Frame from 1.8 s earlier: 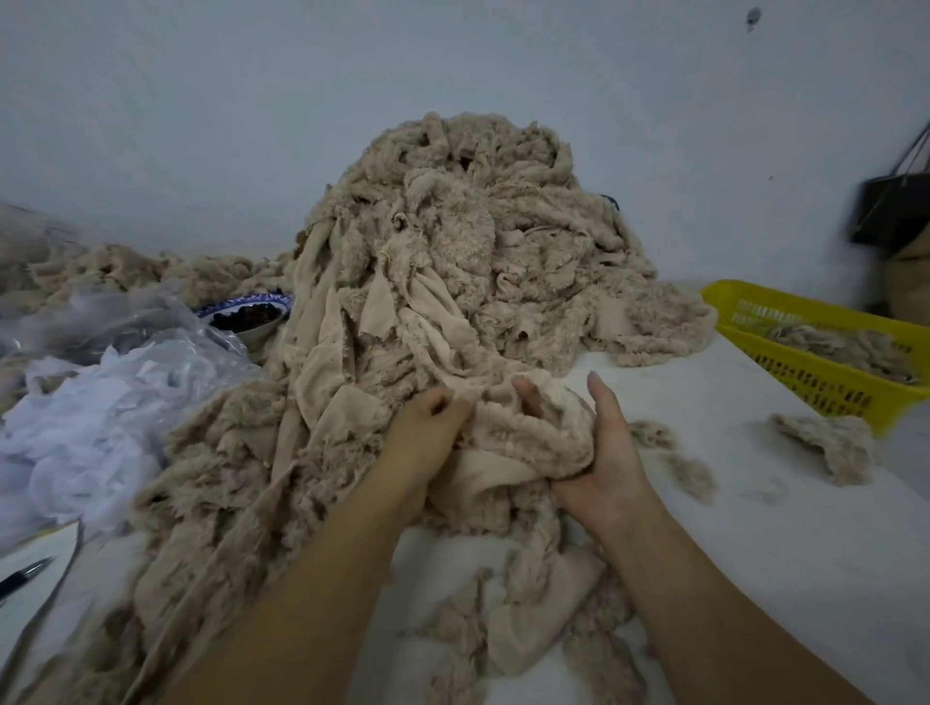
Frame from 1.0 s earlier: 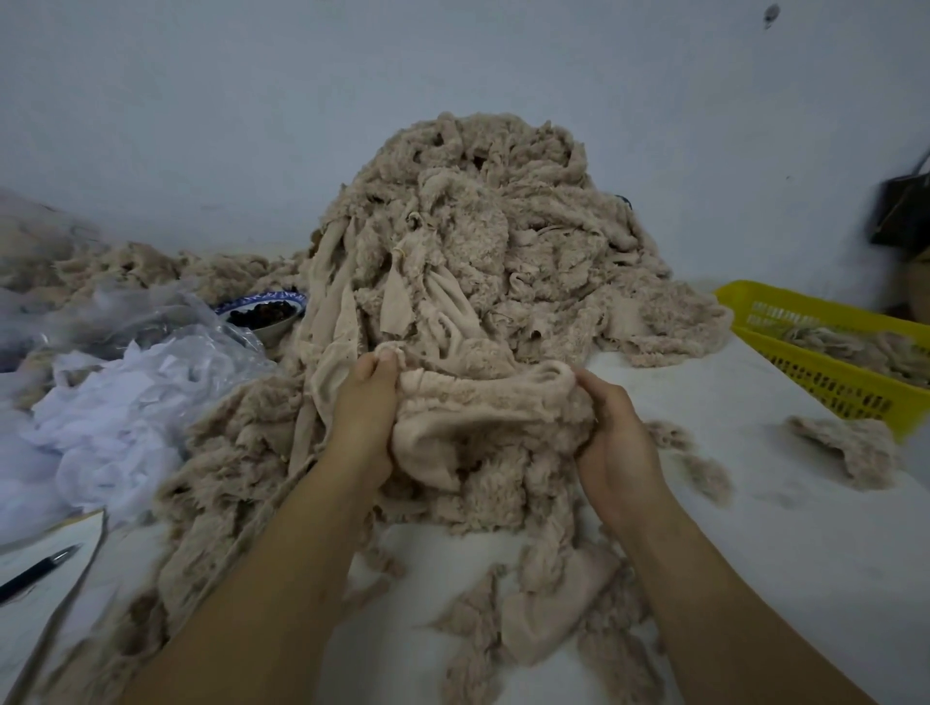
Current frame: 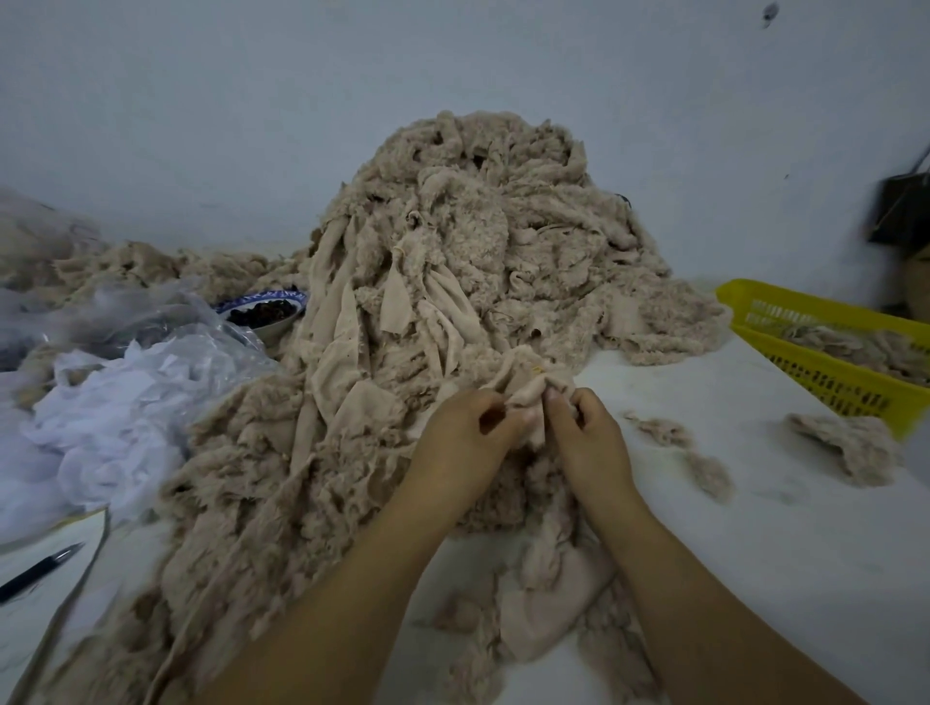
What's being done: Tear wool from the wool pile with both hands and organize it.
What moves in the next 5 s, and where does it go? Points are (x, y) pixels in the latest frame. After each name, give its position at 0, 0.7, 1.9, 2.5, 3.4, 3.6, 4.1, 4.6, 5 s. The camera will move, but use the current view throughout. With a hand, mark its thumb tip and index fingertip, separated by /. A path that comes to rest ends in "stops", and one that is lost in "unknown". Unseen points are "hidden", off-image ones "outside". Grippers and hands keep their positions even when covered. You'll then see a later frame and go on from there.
long beige plush strip: (517, 392) (466, 396) (488, 437) (468, 433) (464, 460) (457, 424) (486, 432) (496, 429) (488, 443)
left hand: (527, 403)/(509, 431) (373, 340)/(384, 329) (409, 421)/(401, 439) (435, 368)/(463, 362) (407, 368)/(435, 383) (341, 361)/(367, 367) (442, 375)/(431, 370) (446, 340)/(449, 333) (416, 355)/(429, 356)
right hand: (546, 389)/(564, 423) (587, 372)/(577, 402) (583, 381)/(551, 377) (487, 427)/(492, 467) (513, 411)/(512, 430) (619, 373)/(592, 387) (579, 364)/(544, 381) (553, 397)/(585, 429) (584, 394)/(584, 407)

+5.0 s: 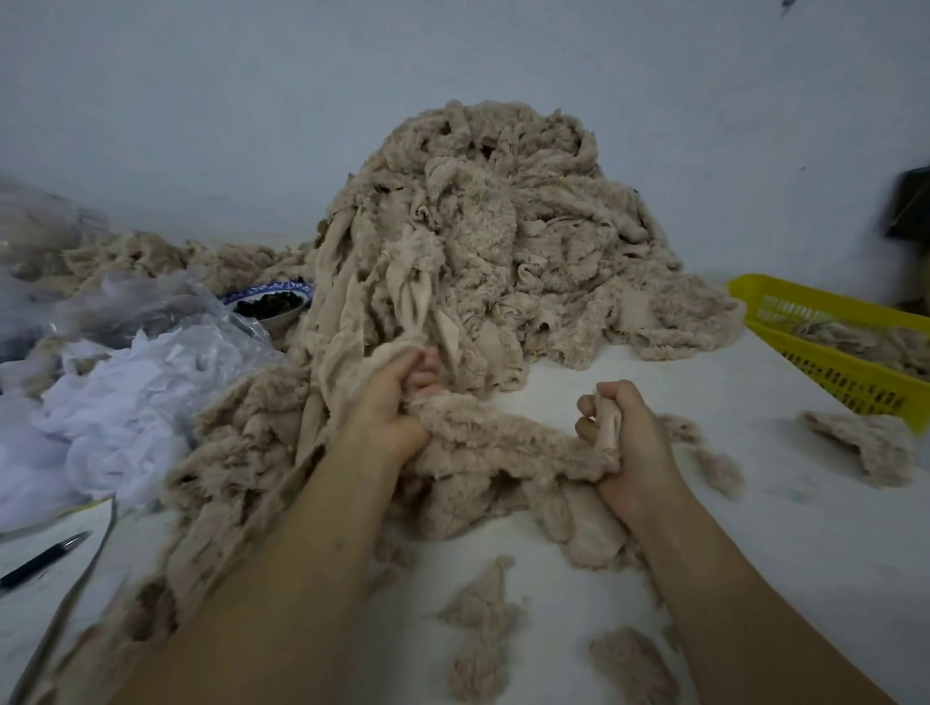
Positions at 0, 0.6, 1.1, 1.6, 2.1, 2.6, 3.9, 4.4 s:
long beige plush strip: (494, 436) (472, 431) (440, 422) (373, 440) (373, 440) (373, 440) (362, 394) (363, 477)
fluffy beige plush piece: hidden hidden (578, 423) (528, 377) (508, 429) (540, 425) hidden (532, 394)
left hand: (422, 347)/(434, 348) (429, 351)/(437, 346) (350, 368)/(368, 354) (525, 392)/(528, 412) (414, 367)/(445, 362) (530, 385)/(541, 385) (408, 358)/(416, 351) (496, 389)/(496, 404)
right hand: (592, 389)/(592, 402) (486, 426)/(514, 467) (581, 369)/(560, 384) (510, 403)/(512, 406) (615, 368)/(597, 384) (567, 365)/(548, 389) (527, 381)/(522, 474) (561, 398)/(540, 386)

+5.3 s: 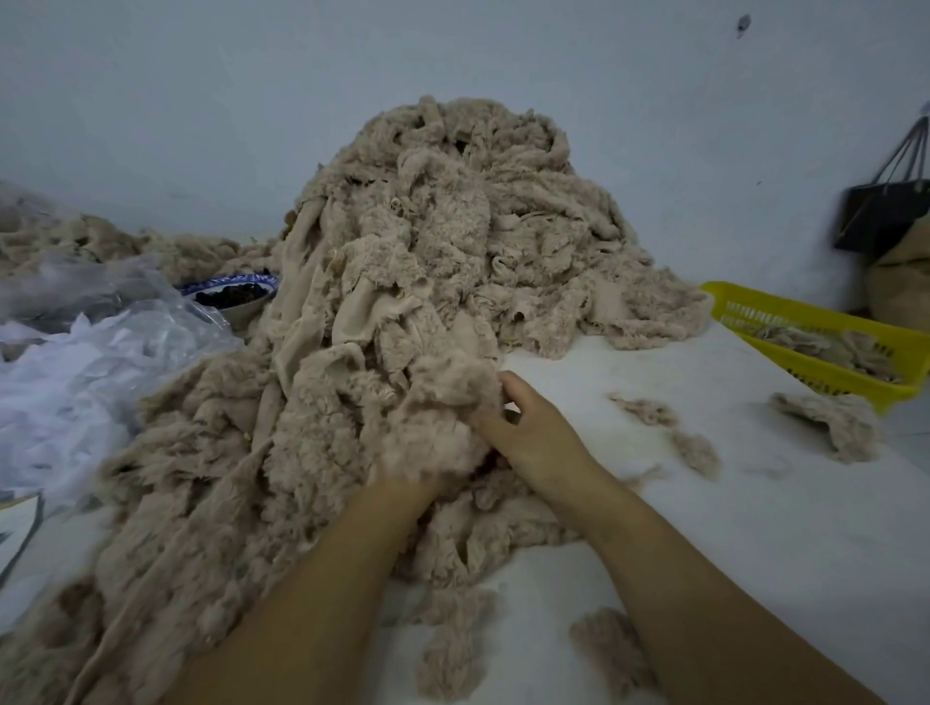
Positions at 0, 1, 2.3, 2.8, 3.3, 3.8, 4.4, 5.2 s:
fluffy beige plush piece: (440, 414) (718, 372) stops
beige plush fabric sheet: (443, 225) (443, 225) (519, 381) (506, 399) (494, 406) (514, 393) (517, 385) (512, 372)
left hand: (450, 398)/(468, 418) (460, 371)/(452, 391) (521, 394)/(511, 440) (503, 373)/(522, 377) (454, 365)/(456, 372) (462, 368)/(459, 404) (501, 359)/(522, 385) (483, 377)/(482, 411)
right hand: (456, 403)/(457, 383) (499, 388)/(482, 407) (559, 371)/(525, 375) (523, 351)/(503, 374) (511, 366)/(513, 373) (576, 353)/(551, 368) (580, 352)/(554, 364) (563, 345)/(530, 349)

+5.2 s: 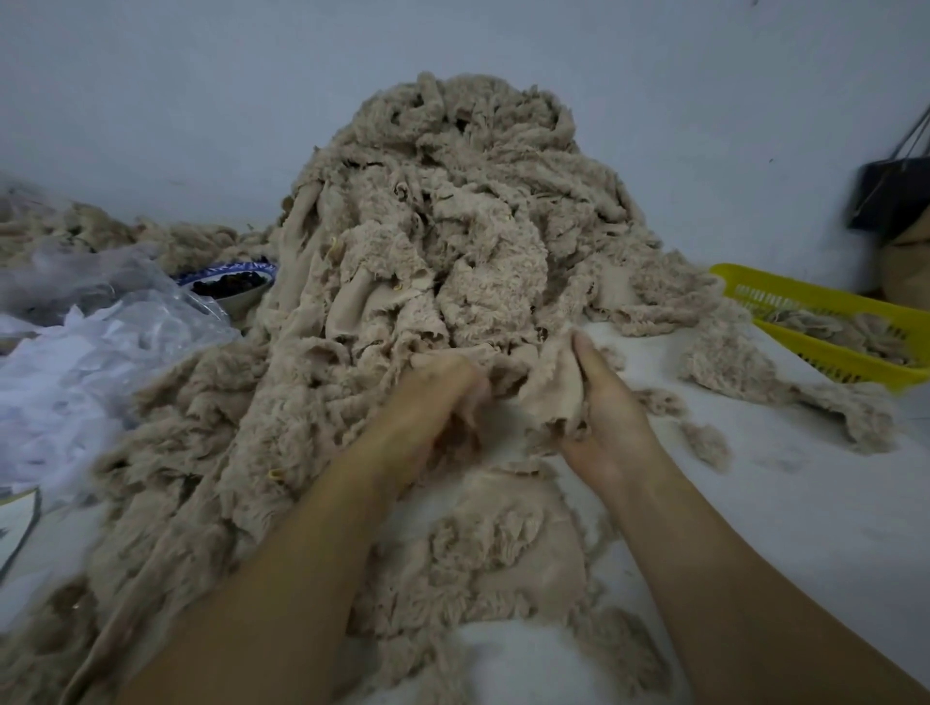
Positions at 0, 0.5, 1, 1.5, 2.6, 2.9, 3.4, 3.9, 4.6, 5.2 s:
beige plush fabric sheet: (516, 363) (480, 387) (501, 388) (485, 377) (461, 366) (479, 345) (487, 333) (491, 352) (488, 370) (449, 367)
left hand: (486, 369)/(485, 404) (479, 350)/(492, 357) (550, 440)/(550, 455) (484, 357)/(511, 365) (433, 328)/(460, 329) (383, 338)/(381, 337) (465, 321)/(474, 335) (507, 343)/(520, 344) (505, 358)/(536, 375) (394, 320)/(443, 312)
right hand: (569, 334)/(535, 338) (479, 363)/(442, 401) (540, 364)/(527, 394) (461, 406)/(486, 434) (473, 369)/(471, 364) (592, 324)/(561, 343) (580, 320)/(519, 327) (534, 352)/(495, 355) (576, 338)/(544, 343) (485, 354)/(457, 374)

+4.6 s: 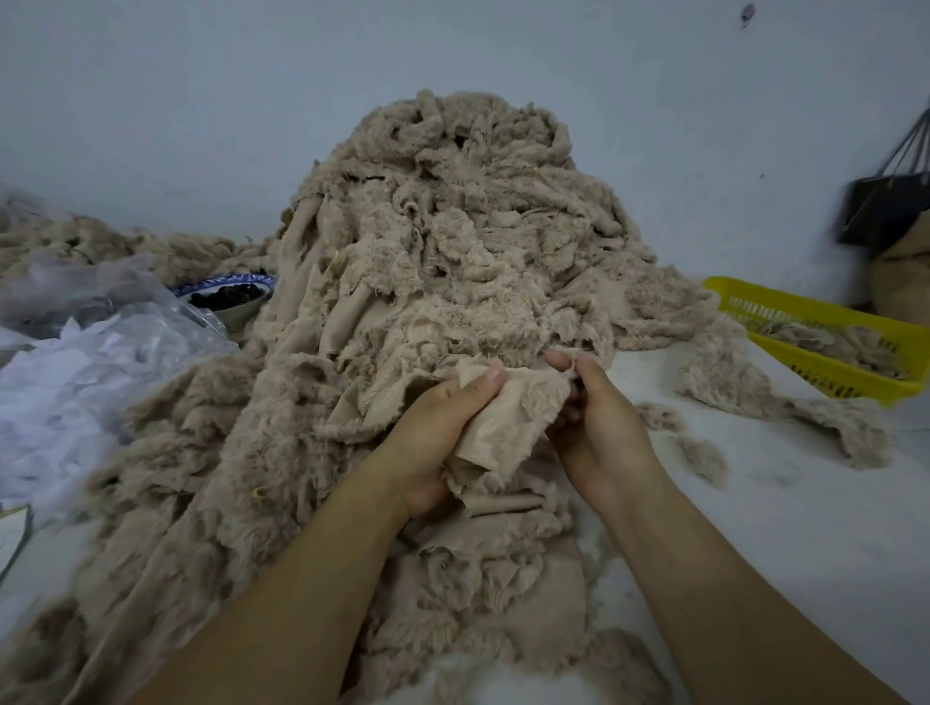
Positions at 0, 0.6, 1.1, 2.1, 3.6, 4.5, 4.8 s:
beige plush fabric sheet: (487, 385) (448, 382) (433, 351) (456, 353) (471, 363) stops
smooth-backed beige plush piece: hidden (482, 506) (526, 438) (730, 294) (760, 369) stops
left hand: (504, 374)/(535, 391) (393, 334)/(442, 327) (398, 335)/(422, 322) (416, 329)/(425, 324) (478, 412)/(492, 384) (466, 360)/(481, 370) (480, 357)/(504, 374)
right hand: (573, 353)/(542, 358) (485, 370)/(456, 389) (529, 363)/(527, 376) (650, 336)/(616, 334) (573, 351)/(570, 353) (520, 376)/(492, 420) (510, 365)/(473, 394)

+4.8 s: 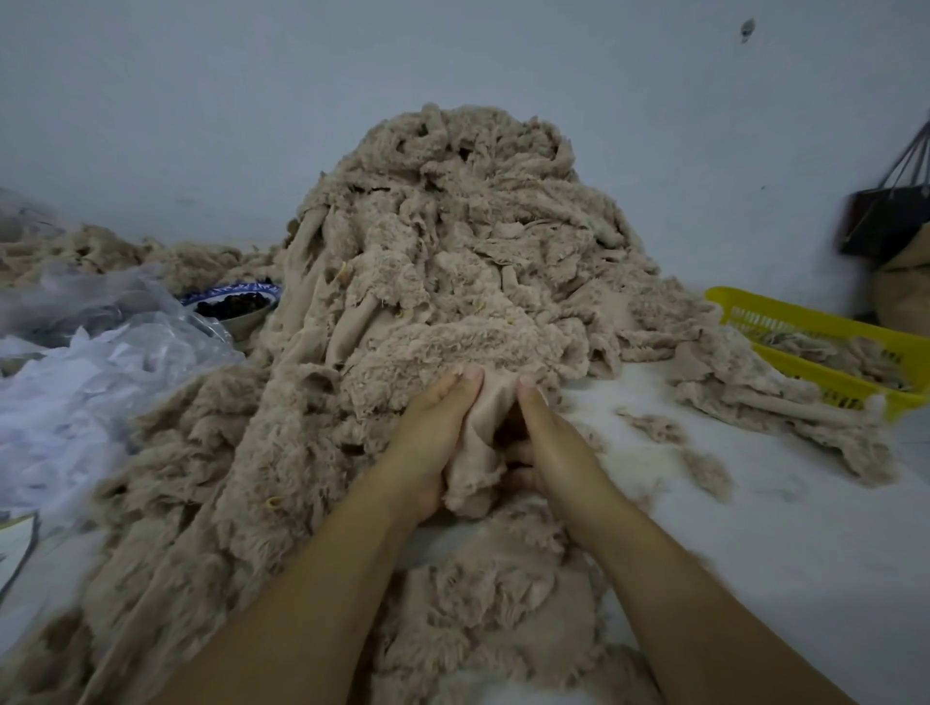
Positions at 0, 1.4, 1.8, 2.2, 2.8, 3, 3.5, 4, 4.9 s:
beige plush fabric sheet: (472, 378) (460, 388) (427, 391) (496, 376) (491, 369) (491, 369) (485, 369) (484, 375) (478, 369)
left hand: (484, 369)/(508, 385) (405, 338)/(460, 352) (381, 360)/(416, 339) (500, 389)/(530, 410) (435, 395)/(422, 398) (425, 372)/(427, 363) (477, 393)/(464, 414) (456, 410)/(450, 423) (478, 397)/(477, 417)
right hand: (514, 377)/(477, 405) (496, 396)/(495, 430) (480, 383)/(472, 377) (553, 383)/(532, 367) (592, 371)/(585, 352) (600, 374)/(591, 353) (523, 369)/(503, 372) (560, 355)/(543, 397) (508, 380)/(509, 361)

